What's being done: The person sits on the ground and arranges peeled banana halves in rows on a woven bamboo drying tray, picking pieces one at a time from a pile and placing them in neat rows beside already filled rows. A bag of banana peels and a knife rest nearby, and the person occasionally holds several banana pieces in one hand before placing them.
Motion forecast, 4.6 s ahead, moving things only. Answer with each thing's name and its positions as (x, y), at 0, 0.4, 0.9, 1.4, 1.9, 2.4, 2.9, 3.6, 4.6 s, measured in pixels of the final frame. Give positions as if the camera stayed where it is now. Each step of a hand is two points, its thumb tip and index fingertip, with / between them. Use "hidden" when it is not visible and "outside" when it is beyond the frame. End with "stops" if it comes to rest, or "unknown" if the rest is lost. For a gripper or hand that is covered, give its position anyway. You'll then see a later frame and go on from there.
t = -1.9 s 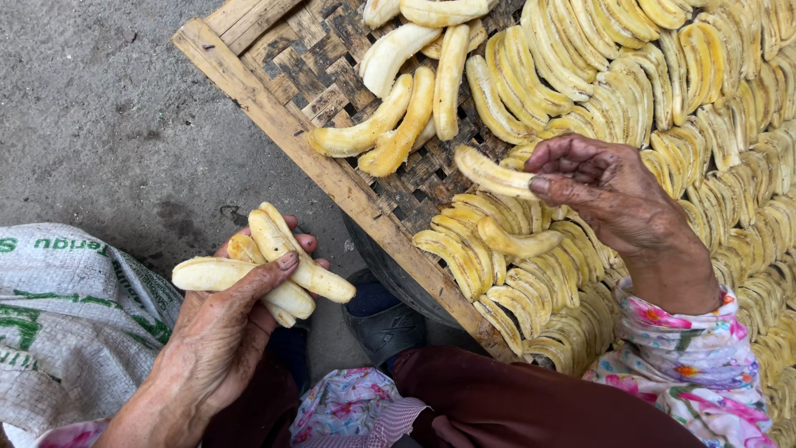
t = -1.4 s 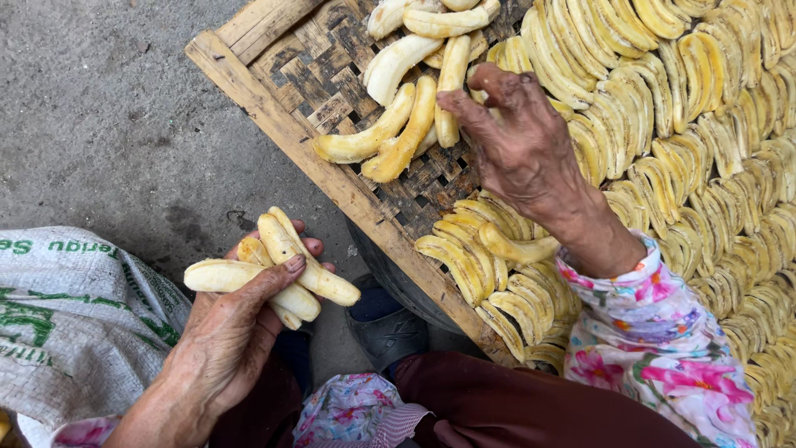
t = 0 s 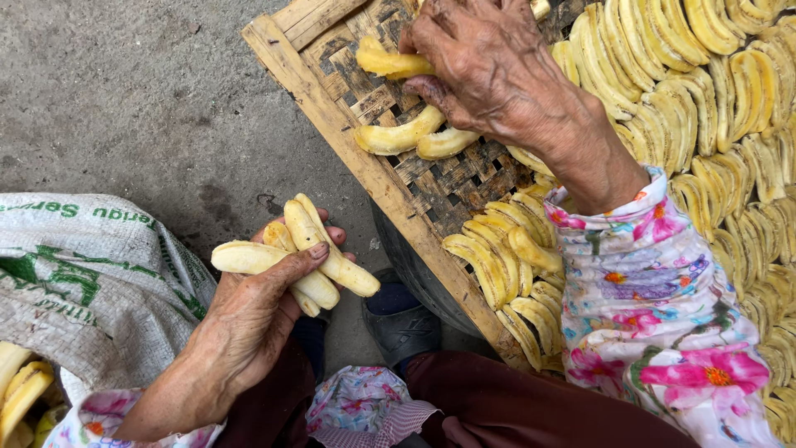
bunch of peeled banana pieces: (294, 256) (289, 259) (291, 259) (286, 264) (282, 268) (280, 267) (277, 267) (268, 267) (264, 272)
golden banana half: (392, 61) (413, 69) stops
long yellow banana piece: (445, 142) (445, 142) (445, 143) (530, 149) stops
yellow banana half: (535, 253) (535, 253) (535, 253) (535, 253) (536, 252) (586, 227) (524, 122) (486, 140) (486, 140)
left hand: (319, 249)/(324, 221) (314, 253)/(320, 225) (317, 252)/(323, 222) (308, 258)/(315, 227) (304, 264)/(313, 231) (301, 261)/(310, 230) (299, 260)/(307, 229) (292, 264)/(300, 228) (285, 266)/(294, 230)
right hand: (412, 87)/(413, 45) (516, 166)/(510, 142) (479, 142)/(456, 109) unknown

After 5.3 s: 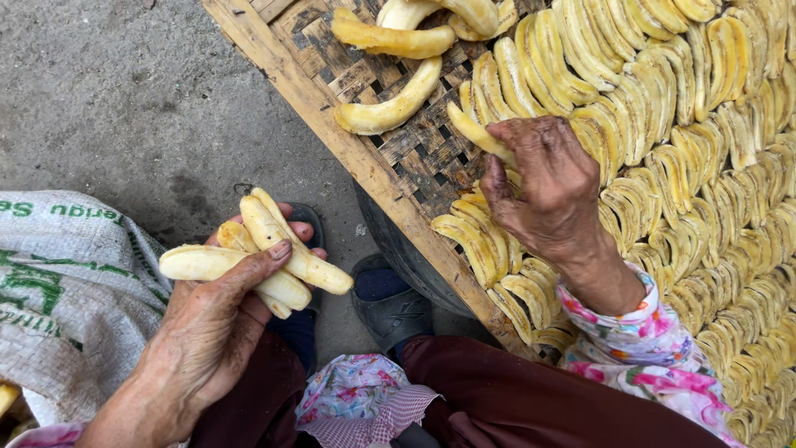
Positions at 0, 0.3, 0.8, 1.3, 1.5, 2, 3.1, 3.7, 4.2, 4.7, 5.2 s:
bunch of peeled banana pieces: (256, 255) (251, 257) (286, 252) (305, 251) (289, 248) (274, 251) (268, 253) (268, 257) (266, 260) (265, 257) (263, 254)
golden banana half: (393, 40) (393, 40) (393, 40) (393, 40) (393, 40) (389, 20) (388, 23) (448, 174) (432, 153) stops
yellow banana half: (478, 133) (450, 138) stops
curved banana half: (396, 108) (396, 108) (396, 108) (396, 108) (396, 108) (396, 108) (396, 108) (396, 108) (396, 108) (385, 107) (363, 96)
left hand: (279, 247)/(286, 216) (274, 249)/(282, 216) (306, 257)/(316, 204) (327, 248)/(330, 206) (309, 243)/(316, 203) (295, 243)/(299, 203) (290, 245)/(295, 209) stops
right hand: (499, 165)/(503, 136) (464, 165)/(474, 152) (357, 278)/(343, 230) (378, 262)/(365, 215) (412, 125)/(404, 95) (433, 55)/(428, 5) (421, 25)/(409, 6) (478, 162)/(445, 147) (449, 119)/(425, 103) (440, 114)/(419, 86) (398, 119)/(368, 71)

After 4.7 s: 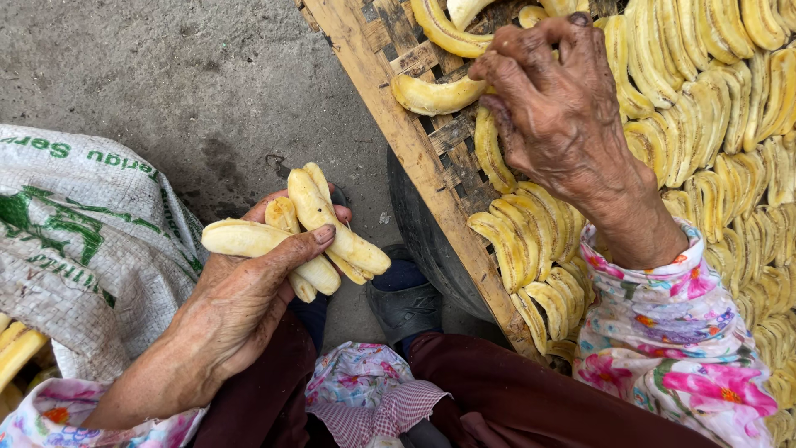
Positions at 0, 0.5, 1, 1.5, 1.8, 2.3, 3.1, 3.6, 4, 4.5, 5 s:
golden banana half: (445, 32) (445, 32) (438, 14) (499, 37) (465, 139) (465, 159) (461, 141) (456, 107) (465, 134) stops
curved banana half: (438, 96) (415, 82) (404, 43) (404, 43) (404, 43) (404, 43) (404, 43) (404, 43) (404, 43) (397, 28) outside
left hand: (321, 231)/(324, 195) (321, 227)/(323, 194) (316, 227)/(319, 193) (312, 226)/(313, 192) (314, 227)/(316, 194) (312, 226)/(313, 192) (308, 227)/(310, 193) (305, 228)/(307, 194) (308, 229)/(311, 193) (317, 225)/(319, 191) (317, 223)/(318, 189)
right hand: (491, 111)/(477, 79) (445, 111)/(426, 56) (450, 56)/(458, 16) (502, 63)/(500, 37) (471, 196)/(475, 176) (506, 183)/(507, 175) (483, 192)/(489, 171) (453, 170)/(448, 130) (494, 103)/(487, 72) (436, 81)/(436, 39) (480, 13)/outside

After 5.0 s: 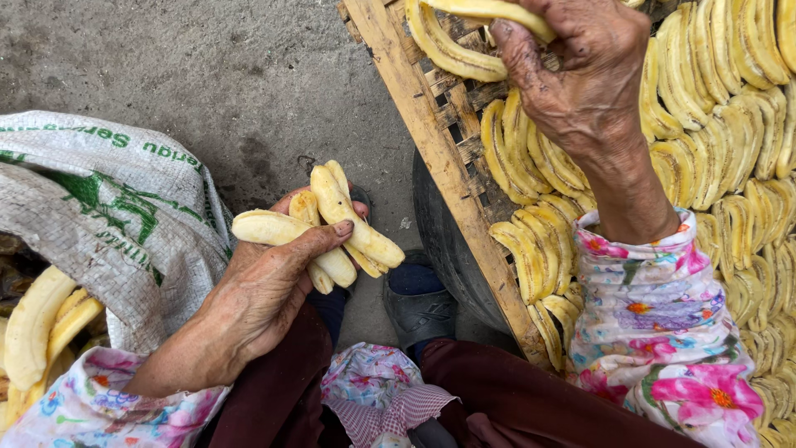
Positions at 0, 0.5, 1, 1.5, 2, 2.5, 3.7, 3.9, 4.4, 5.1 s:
bunch of peeled banana pieces: (317, 228) (312, 230) (310, 233) (310, 230) (290, 230) (308, 225) (312, 220) (322, 216) (320, 229) (304, 231)
curved banana half: (491, 11) (511, 184) (475, 181) (483, 177) stops
curved banana half: (445, 50) (445, 50) (445, 50) (445, 50) (451, 22) (472, 8) (430, 64) stops
split banana half: hidden hidden hidden hidden hidden hidden hidden hidden (421, 137) (452, 37)
left hand: (343, 224)/(345, 192) (338, 230)/(340, 197) (336, 232)/(337, 195) (336, 227)/(338, 195) (308, 222)/(310, 190) (325, 218)/(329, 192) (332, 220)/(337, 188) (348, 219)/(346, 184) (365, 228)/(356, 197) (340, 223)/(330, 193)
right hand: (513, 32)/(509, 7) (530, 198)/(516, 176) (490, 160)/(451, 135) (472, 152)/(465, 116) (446, 75)/(444, 22) (465, 63)/(465, 9) unknown

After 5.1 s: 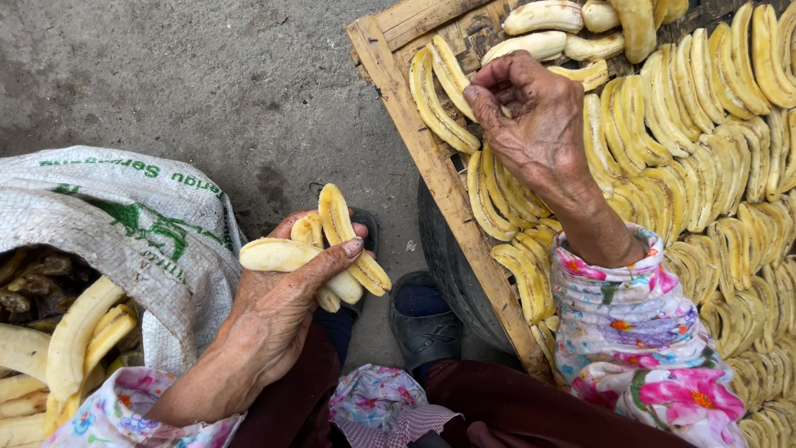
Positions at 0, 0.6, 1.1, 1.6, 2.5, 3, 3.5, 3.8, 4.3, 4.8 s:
bunch of peeled banana pieces: (316, 253) (308, 255) (304, 256) (325, 246) (319, 264) (317, 259) (333, 267) (335, 281) (317, 284) (325, 282)
thick whitish banana: (522, 47) (516, 49) (509, 46) (342, 254) (323, 286) (324, 274) (327, 283) (330, 293) (313, 295) (320, 292)
brown-spotted pale banana: (542, 17) (542, 17) (542, 17) (542, 17) (358, 254) (351, 252) (353, 252) (364, 276) (348, 275) (359, 271)
short banana slice: (585, 76) (585, 76) (585, 76) (585, 76) (585, 76) (509, 147) (407, 244) (393, 267) (377, 261) (389, 255)
slender yellow banana slice: (637, 25) (637, 25) (637, 25) (637, 25) (637, 25) (637, 25) (637, 25) outside outside (588, 64)
left hand: (350, 246)/(340, 217) (341, 246)/(331, 222) (335, 247)/(328, 220) (341, 252)/(352, 212) (295, 270)/(342, 207) (312, 262)/(343, 205) (313, 281)/(359, 228) (303, 306)/(376, 243) (294, 310)/(358, 235) (321, 306)/(367, 231)
right hand: (471, 89)/(478, 82) (540, 52)/(531, 27) (528, 68)/(547, 34) (381, 293)/(387, 231) (402, 257)/(405, 209) (552, 77)/(554, 57) (401, 272)/(399, 223) (594, 9)/outside outside (598, 55)/(604, 40)

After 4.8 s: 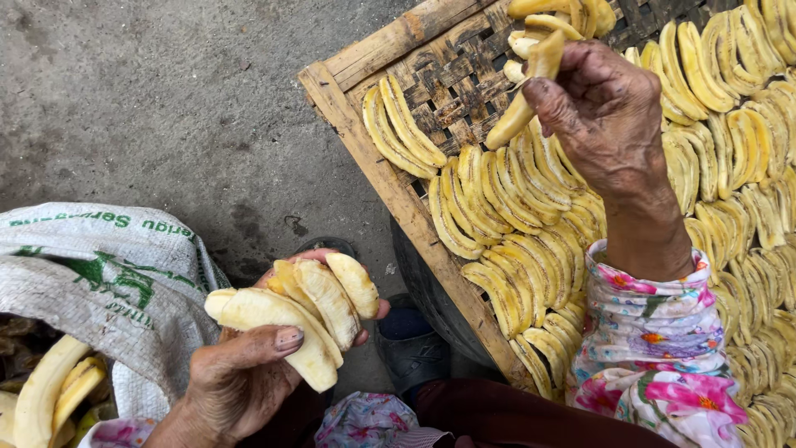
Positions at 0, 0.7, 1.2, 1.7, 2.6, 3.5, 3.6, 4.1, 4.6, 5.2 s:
bunch of peeled banana pieces: (294, 315) (297, 319) (295, 318) (292, 317) (280, 317) (286, 320) (285, 320) (276, 321) stops
thick whitish banana: (286, 326) (288, 330) (287, 329) (282, 328) (273, 328) (277, 330) (277, 330) (270, 332) (266, 333) (262, 336)
brown-spotted pale banana: (327, 301) (332, 303) (329, 302) (326, 302) (315, 304) (320, 304) (320, 304) (313, 304) (307, 307) (303, 309)
short banana slice: (354, 284) (358, 286) (354, 285) (350, 285) (342, 287) (345, 287) (345, 286) (336, 287) (333, 289) (331, 292)
slender yellow banana slice: (527, 90) (465, 80) (446, 110) (424, 113) stops
slender yellow banana slice: (552, 24) (552, 24) (552, 24) (552, 24) (554, 37) (441, 102) (438, 99) (449, 107) (431, 92) (434, 105)
dark yellow banana slice: hidden hidden hidden hidden hidden (572, 41) (572, 41) (572, 41) (572, 41) (560, 21)
left hand: (288, 340)/(336, 260) (295, 339)/(343, 261) (296, 337)/(341, 260) (292, 338)/(336, 262) (272, 333)/(318, 260) (287, 340)/(330, 265) (288, 339)/(329, 265) (276, 341)/(329, 264) (270, 330)/(316, 259) (266, 327)/(308, 255)
right hand: (535, 81)/(540, 67) (477, 76)/(484, 53) (433, 79)/(447, 84) (431, 108)/(432, 94) (561, 51)/(563, 32) (451, 111)/(459, 98) (448, 124)/(455, 109) (481, 138)/(482, 116) (457, 114)/(455, 100) (560, 39)/(573, 31)

